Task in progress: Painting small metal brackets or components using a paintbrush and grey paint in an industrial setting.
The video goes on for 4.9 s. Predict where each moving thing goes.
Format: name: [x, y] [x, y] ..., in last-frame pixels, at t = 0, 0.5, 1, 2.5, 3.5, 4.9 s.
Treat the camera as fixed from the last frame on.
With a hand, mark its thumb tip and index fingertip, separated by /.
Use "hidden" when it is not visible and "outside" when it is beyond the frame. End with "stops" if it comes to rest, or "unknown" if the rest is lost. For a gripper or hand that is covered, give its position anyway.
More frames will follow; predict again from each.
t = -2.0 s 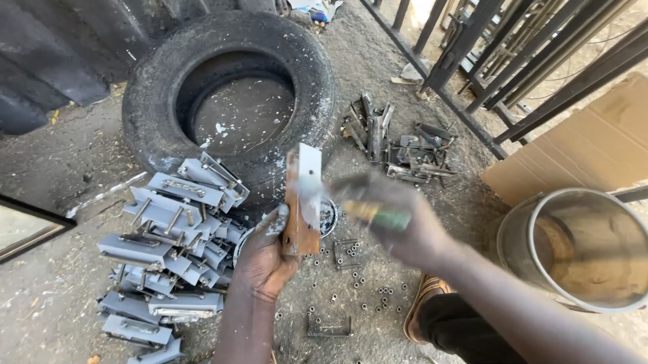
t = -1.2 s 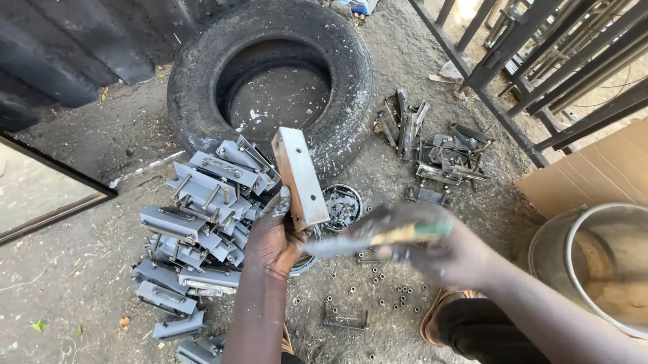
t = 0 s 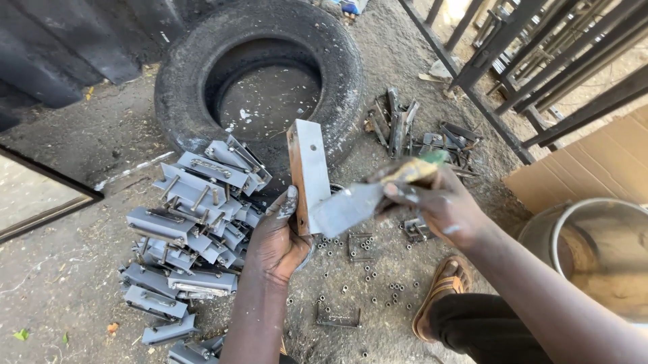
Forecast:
metal angle bracket with two holes: [309, 178] [341, 199] [324, 200] [335, 207] [300, 175] [215, 171]
paintbrush with green-tipped wooden handle: [381, 190] [438, 125] [413, 142] [377, 166] [386, 160] [298, 238]
left hand: [295, 190]/[298, 187] [318, 210]/[323, 208] [300, 208]/[307, 208] [331, 230]/[327, 220] [286, 207]/[290, 199] [221, 200]/[223, 184]
right hand: [397, 188]/[378, 178] [433, 132]/[429, 119] [414, 154]/[405, 140] [379, 173]/[376, 173] [380, 170]/[379, 156] [292, 243]/[307, 253]

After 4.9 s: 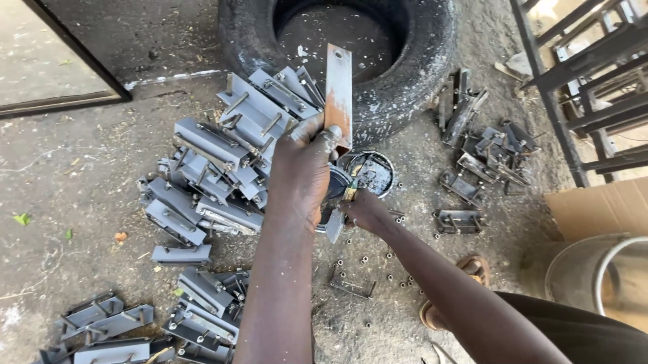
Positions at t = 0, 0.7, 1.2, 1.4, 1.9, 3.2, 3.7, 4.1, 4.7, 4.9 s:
metal angle bracket with two holes: [338, 97] [424, 139] [446, 156] [442, 154] [442, 144] [441, 150] [437, 143] [429, 140] [424, 144] [435, 157]
paintbrush with green-tipped wooden handle: [346, 199] [502, 136] [530, 125] [515, 131] [497, 157] [564, 118] [512, 137] [496, 154] [487, 181] [517, 144]
left hand: [341, 132]/[334, 116] [400, 159]/[395, 148] [420, 166]/[419, 157] [410, 172]/[411, 162] [411, 166]/[409, 156] [402, 164]/[402, 152] [399, 169]/[397, 160] [392, 170]/[395, 164] [399, 170]/[397, 163] [408, 172]/[404, 162]
right hand: [339, 203]/[351, 217] [503, 140]/[498, 123] [524, 124]/[521, 112] [511, 129]/[504, 118] [494, 172]/[484, 168] [558, 123]/[555, 106] [515, 161]/[504, 133] [494, 170]/[484, 152] [483, 192]/[467, 180] [513, 155]/[502, 141]

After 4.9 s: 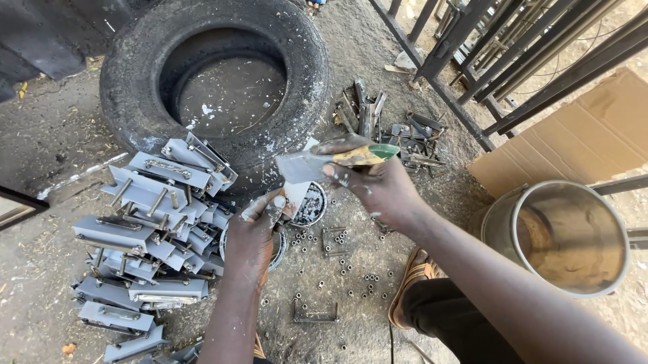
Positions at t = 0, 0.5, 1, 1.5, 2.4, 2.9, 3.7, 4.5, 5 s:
metal angle bracket with two holes: [299, 184] [308, 188] [308, 170] [290, 161] [290, 163] [304, 174] [324, 216] [320, 207] [312, 207]
paintbrush with green-tipped wooden handle: [337, 161] [341, 150] [389, 112] [356, 151] [338, 184] [412, 107] [359, 178] [353, 188] [350, 187]
left hand: [275, 206]/[275, 196] [287, 208]/[287, 197] [275, 202]/[275, 190] [265, 202]/[266, 194] [261, 203]/[263, 192] [286, 216]/[274, 196] [298, 229]/[301, 227] [290, 231]/[291, 201] [281, 218]/[288, 224]
right hand: [333, 173]/[329, 160] [332, 155]/[331, 145] [384, 121]/[378, 104] [358, 180]/[343, 168] [349, 189]/[324, 188] [406, 114]/[397, 95] [356, 190]/[352, 185] [342, 197]/[326, 188] [336, 199]/[333, 190]

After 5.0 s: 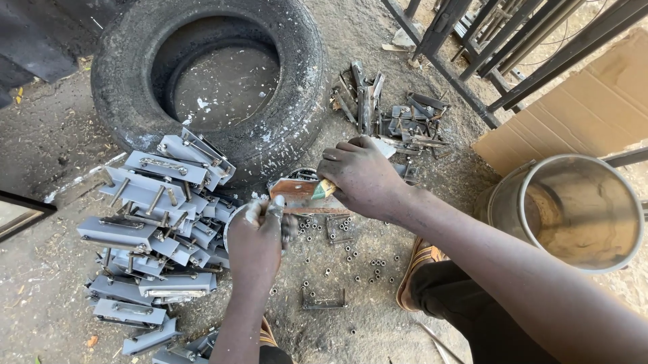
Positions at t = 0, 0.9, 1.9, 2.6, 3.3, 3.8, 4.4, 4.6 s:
metal angle bracket with two holes: [309, 197] [131, 201] [150, 187] [245, 189] [259, 192] [257, 189] [240, 181] [242, 176]
paintbrush with green-tipped wooden handle: [347, 174] [257, 227] [264, 232] [294, 153] [262, 179] [254, 181] [272, 163] [292, 139]
left hand: [278, 209]/[286, 216] [119, 237]/[141, 235] [135, 216]/[159, 213] [207, 216]/[219, 217] [222, 219]/[239, 219] [221, 212]/[240, 214] [215, 209]/[233, 215] [208, 209]/[221, 215]
right hand: [333, 188]/[330, 178] [255, 227]/[269, 231] [264, 232]/[273, 240] [295, 165]/[297, 142] [278, 189]/[272, 166] [259, 200]/[246, 175] [272, 180]/[268, 160] [296, 161]/[297, 130]

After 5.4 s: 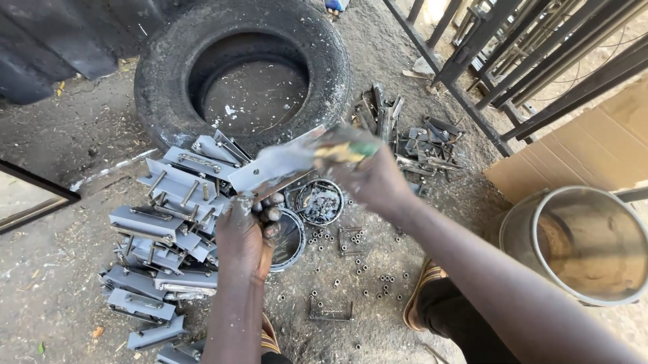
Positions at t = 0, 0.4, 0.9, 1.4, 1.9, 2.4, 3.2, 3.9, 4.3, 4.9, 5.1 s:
metal angle bracket with two holes: [278, 167] [281, 166] [287, 169] [288, 173] [285, 173] [288, 175] [287, 172] [289, 176] [289, 175] [292, 158] [296, 163]
paintbrush with green-tipped wooden handle: [319, 155] [346, 142] [351, 157] [348, 157] [349, 152] [348, 142] [348, 143] [331, 169] [328, 168] [377, 124] [360, 126]
left hand: [252, 194]/[256, 203] [248, 199]/[247, 212] [254, 201]/[253, 211] [255, 200]/[256, 205] [253, 201]/[263, 204] [258, 197]/[262, 204] [255, 197]/[266, 195] [256, 197]/[268, 196] [257, 194]/[270, 195] [254, 185]/[263, 192] [257, 185]/[274, 181]
right hand: [324, 171]/[314, 157] [354, 152]/[341, 141] [350, 169]/[335, 155] [353, 165]/[341, 153] [356, 160]/[348, 142] [353, 156]/[344, 139] [354, 158]/[344, 144] [339, 175]/[333, 170] [343, 174]/[336, 171] [370, 139]/[369, 118] [360, 141]/[356, 125]

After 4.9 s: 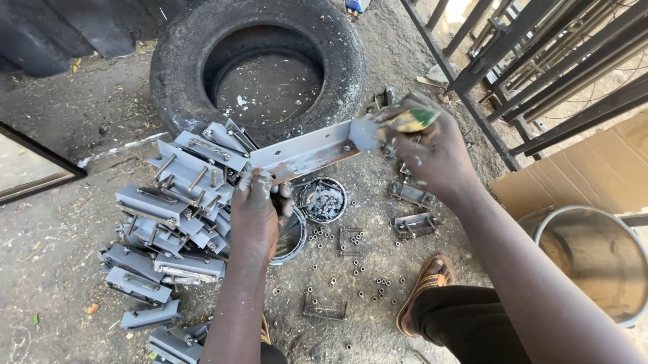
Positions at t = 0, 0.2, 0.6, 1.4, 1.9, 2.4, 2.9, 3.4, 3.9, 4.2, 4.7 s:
metal angle bracket with two holes: [305, 154] [307, 159] [310, 170] [315, 177] [273, 149] [250, 133] [178, 143] [162, 142] [222, 151] [284, 174] [313, 169]
paintbrush with green-tipped wooden handle: [393, 126] [377, 126] [369, 131] [343, 159] [383, 137] [357, 171] [275, 222] [270, 221] [338, 165] [350, 149] [384, 133]
left hand: [265, 177]/[273, 185] [267, 177]/[284, 175] [285, 183]/[289, 188] [294, 185]/[304, 193] [244, 176]/[255, 183] [225, 172]/[240, 175] [177, 180]/[188, 184] [166, 186]/[178, 182] [209, 192]/[223, 186] [268, 197]/[278, 200] [292, 198]/[295, 198]
right hand: [384, 141]/[385, 120] [376, 142]/[372, 125] [366, 138]/[363, 129] [342, 165]/[330, 153] [389, 147]/[379, 136] [342, 147]/[356, 172] [271, 223]/[282, 215] [267, 225]/[266, 220] [346, 152]/[342, 161] [351, 135]/[350, 138] [386, 124]/[385, 126]

